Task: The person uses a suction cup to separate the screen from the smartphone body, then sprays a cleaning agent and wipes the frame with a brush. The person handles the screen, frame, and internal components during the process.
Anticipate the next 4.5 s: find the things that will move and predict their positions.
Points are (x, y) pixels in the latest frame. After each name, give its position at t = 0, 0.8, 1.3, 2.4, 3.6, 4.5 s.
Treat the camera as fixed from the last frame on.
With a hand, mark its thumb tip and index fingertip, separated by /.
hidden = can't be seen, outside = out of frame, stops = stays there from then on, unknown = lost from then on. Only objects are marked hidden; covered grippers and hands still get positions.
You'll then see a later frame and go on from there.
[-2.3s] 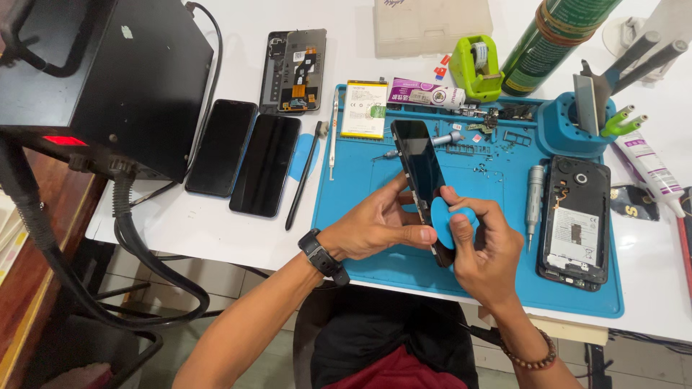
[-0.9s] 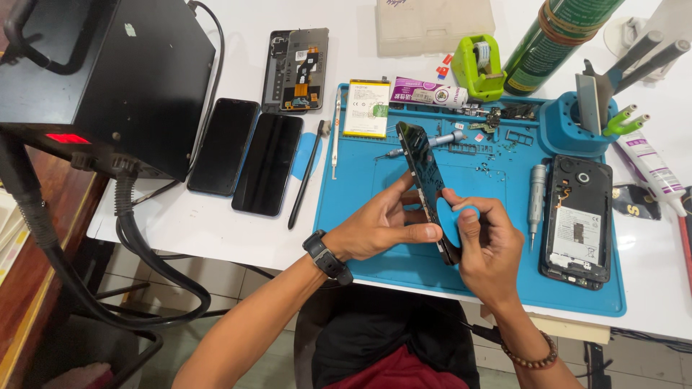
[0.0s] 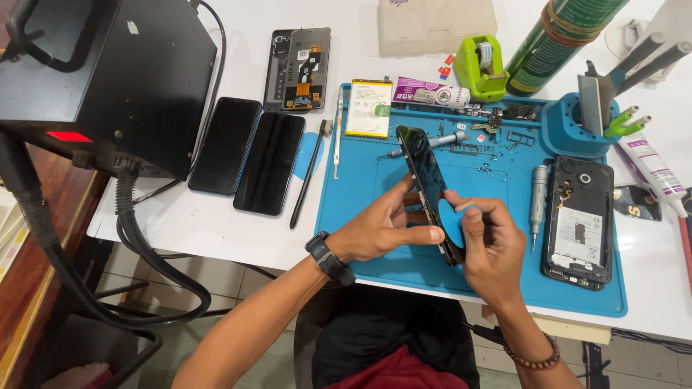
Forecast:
phone screen panel with orange flex cable: (431, 190) (432, 191) (432, 191) (438, 189) (412, 185) (409, 185)
phone body frame: (425, 196) (425, 197) (424, 196) (428, 193) (404, 189) (401, 189)
blue suction cup: (457, 220) (456, 221) (452, 221) (459, 228) (423, 220) (421, 220)
black-handled brush: (310, 174) (310, 174) (310, 174) (310, 174) (334, 147) (343, 156)
left hand: (437, 237)/(442, 171) (437, 238)/(444, 180) (434, 237)/(441, 177) (445, 254)/(442, 170) (336, 168)/(329, 164) (313, 173)/(306, 139)
right hand: (469, 209)/(459, 210) (468, 209)/(459, 211) (462, 212)/(456, 211) (446, 268)/(453, 218) (403, 254)/(431, 213) (400, 255)/(429, 212)

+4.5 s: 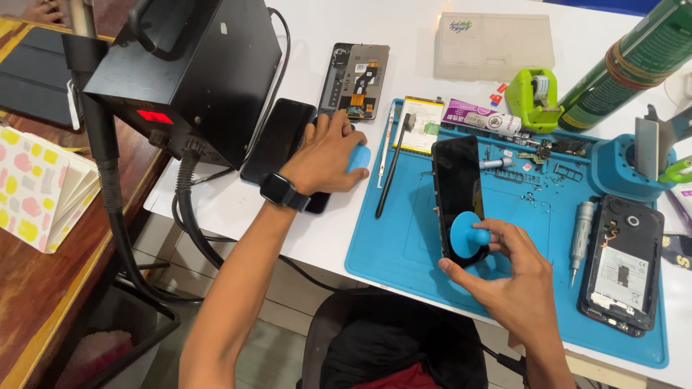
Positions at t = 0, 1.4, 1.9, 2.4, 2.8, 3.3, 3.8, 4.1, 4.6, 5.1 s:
phone screen panel with orange flex cable: (461, 199) (474, 192) (476, 194) (482, 196) (486, 196) (475, 199) (469, 199) (472, 201) (475, 213) (508, 206)
phone body frame: (452, 202) (467, 195) (472, 196) (478, 198) (482, 198) (471, 201) (465, 201) (466, 203) (466, 204) (500, 203)
blue suction cup: (469, 234) (477, 230) (474, 234) (474, 237) (475, 237) (469, 237) (466, 238) (469, 241) (479, 245) (509, 249)
flat blue pry pick: (359, 160) (426, 236) (434, 228) (433, 222) (436, 216) (431, 191) (426, 158) (431, 153) (441, 165) (450, 222)
left hand: (363, 177)/(360, 144) (442, 231)/(439, 209) (450, 222)/(437, 204) (456, 206)/(442, 201) (459, 199)/(445, 199) (457, 171)/(441, 173) (454, 141)/(439, 138) (459, 146)/(443, 140) (469, 160)/(450, 149) (470, 211)/(464, 198)
right hand: (444, 266)/(477, 228) (447, 254)/(486, 223) (444, 257)/(485, 225) (443, 264)/(484, 230) (439, 261)/(485, 231) (434, 260)/(479, 232) (432, 261)/(476, 234) (437, 265)/(481, 235) (447, 269)/(486, 236) (476, 273)/(509, 238)

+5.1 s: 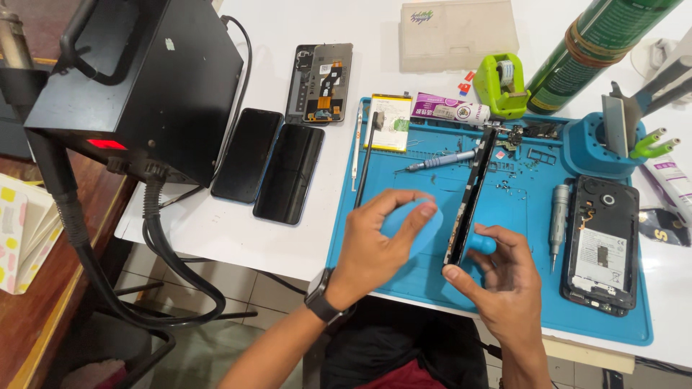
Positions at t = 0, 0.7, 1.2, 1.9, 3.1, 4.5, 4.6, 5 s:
phone screen panel with orange flex cable: (475, 200) (489, 254) (484, 215) (480, 207) (490, 209) (481, 202) stops
phone body frame: (466, 197) (474, 251) (476, 214) (473, 206) (487, 202) (477, 194) stops
blue suction cup: (479, 243) (489, 236) (498, 229) (497, 221) (507, 222) hidden hidden hidden
flat blue pry pick: (412, 225) (457, 232) (445, 196) (450, 184) (458, 210) hidden hidden hidden
left hand: (431, 211)/(425, 198) (454, 292)/(508, 240) (453, 262)/(498, 179) (452, 242)/(495, 179) (483, 213)/(478, 186) (462, 215)/(470, 177) (460, 217)/(470, 180) (457, 223)/(463, 189)
right hand: (449, 270)/(479, 232) (515, 259)/(488, 249) (495, 239)/(513, 198) (461, 226)/(498, 193) (467, 220)/(506, 190) (505, 163)/(508, 165) (506, 164)/(512, 158) (511, 160)/(518, 159)

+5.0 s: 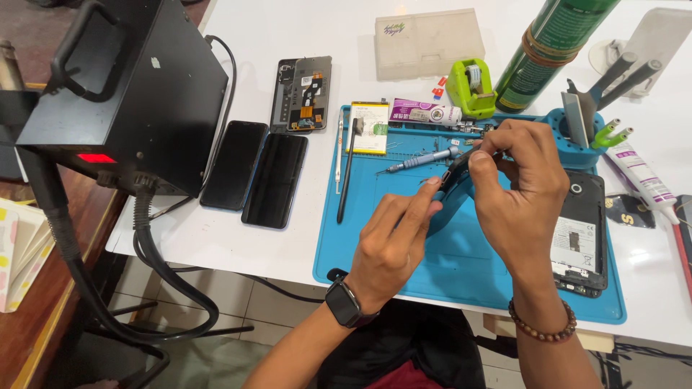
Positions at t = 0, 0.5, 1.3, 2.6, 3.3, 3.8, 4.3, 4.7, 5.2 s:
phone screen panel with orange flex cable: (455, 191) (453, 197) (451, 189) (478, 177) (454, 170) (442, 173) (449, 174) (461, 173) (461, 175)
phone body frame: (449, 186) (448, 191) (448, 186) (473, 175) (447, 164) (431, 167) (439, 167) (450, 172) (453, 175)
blue suction cup: hidden (489, 199) (487, 186) hidden (487, 165) (478, 155) (492, 154) (507, 157) hidden
left hand: (434, 210)/(435, 176) (437, 210)/(438, 177) (441, 201)/(442, 168) (448, 203)/(444, 176) (436, 187)/(435, 156) (414, 203)/(413, 174) (413, 217)/(409, 188) (371, 192)/(369, 165) (398, 163)/(386, 126)
right hand: (479, 149)/(484, 147) (466, 174)/(484, 157) (458, 167)/(479, 151) (490, 166)/(529, 141) (459, 147)/(477, 126) (450, 144)/(464, 124) (467, 142)/(481, 120) (485, 134)/(497, 119) (483, 140)/(495, 121)

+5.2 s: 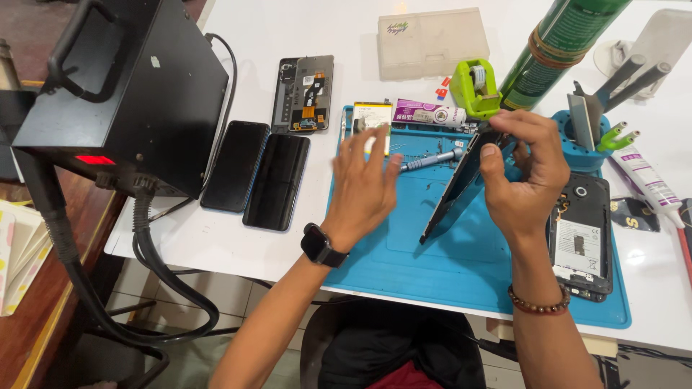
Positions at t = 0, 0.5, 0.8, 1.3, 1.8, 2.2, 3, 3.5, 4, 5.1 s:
phone screen panel with orange flex cable: (464, 179) (465, 193) (460, 181) (469, 173) (491, 155) (515, 135) (465, 165) (473, 178) (534, 184) (529, 126)
phone body frame: (455, 179) (462, 193) (451, 179) (435, 167) (420, 147) (380, 117) (327, 117) (339, 113) (345, 108) (416, 152)
left hand: (399, 166)/(387, 129) (454, 215)/(473, 162) (449, 204)/(461, 153) (437, 194)/(446, 139) (425, 176)/(424, 112) (391, 150)/(382, 86) (306, 122)/(325, 75) (319, 113)/(350, 70) (317, 103)/(363, 69) (427, 145)/(426, 131)
right hand: (487, 144)/(499, 126) (487, 157)/(498, 136) (468, 158)/(488, 109) (470, 166)/(501, 102) (495, 155)/(543, 101) (535, 137)/(603, 82) (466, 185)/(548, 130) (474, 199)/(560, 137) (547, 202)/(554, 164) (545, 97)/(535, 77)

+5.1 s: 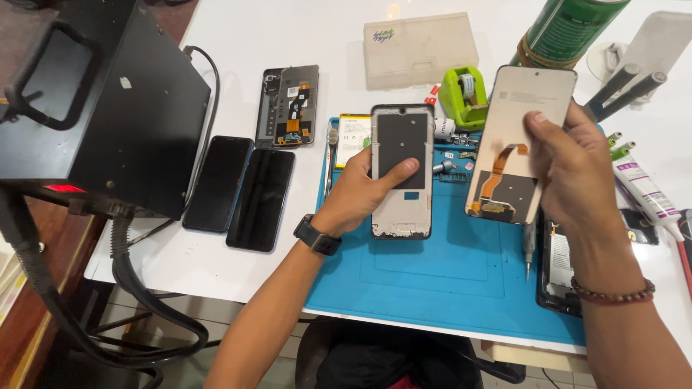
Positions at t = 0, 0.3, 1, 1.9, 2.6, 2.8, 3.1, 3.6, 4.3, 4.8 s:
phone screen panel with orange flex cable: (520, 145) (525, 152) (505, 166) (502, 156) (517, 142) (520, 139) (528, 138) (517, 141) (517, 138) (489, 159)
phone body frame: (402, 172) (410, 215) (423, 241) (423, 235) stops
left hand: (414, 165)/(414, 147) (430, 218)/(433, 179) (430, 257)/(445, 208) (444, 211)/(463, 179) (441, 198)/(449, 200) (438, 199)/(443, 197) (422, 183)/(433, 178) (443, 184)/(447, 181) (429, 167)/(434, 156) (437, 184)/(443, 183)
right hand: (536, 115)/(525, 93) (538, 124)/(528, 103) (522, 139)/(511, 124) (523, 134)/(519, 107) (545, 122)/(545, 97) (546, 123)/(547, 97) (554, 116)/(555, 90) (536, 126)/(540, 98) (538, 126)/(543, 96) (511, 141)/(503, 118)

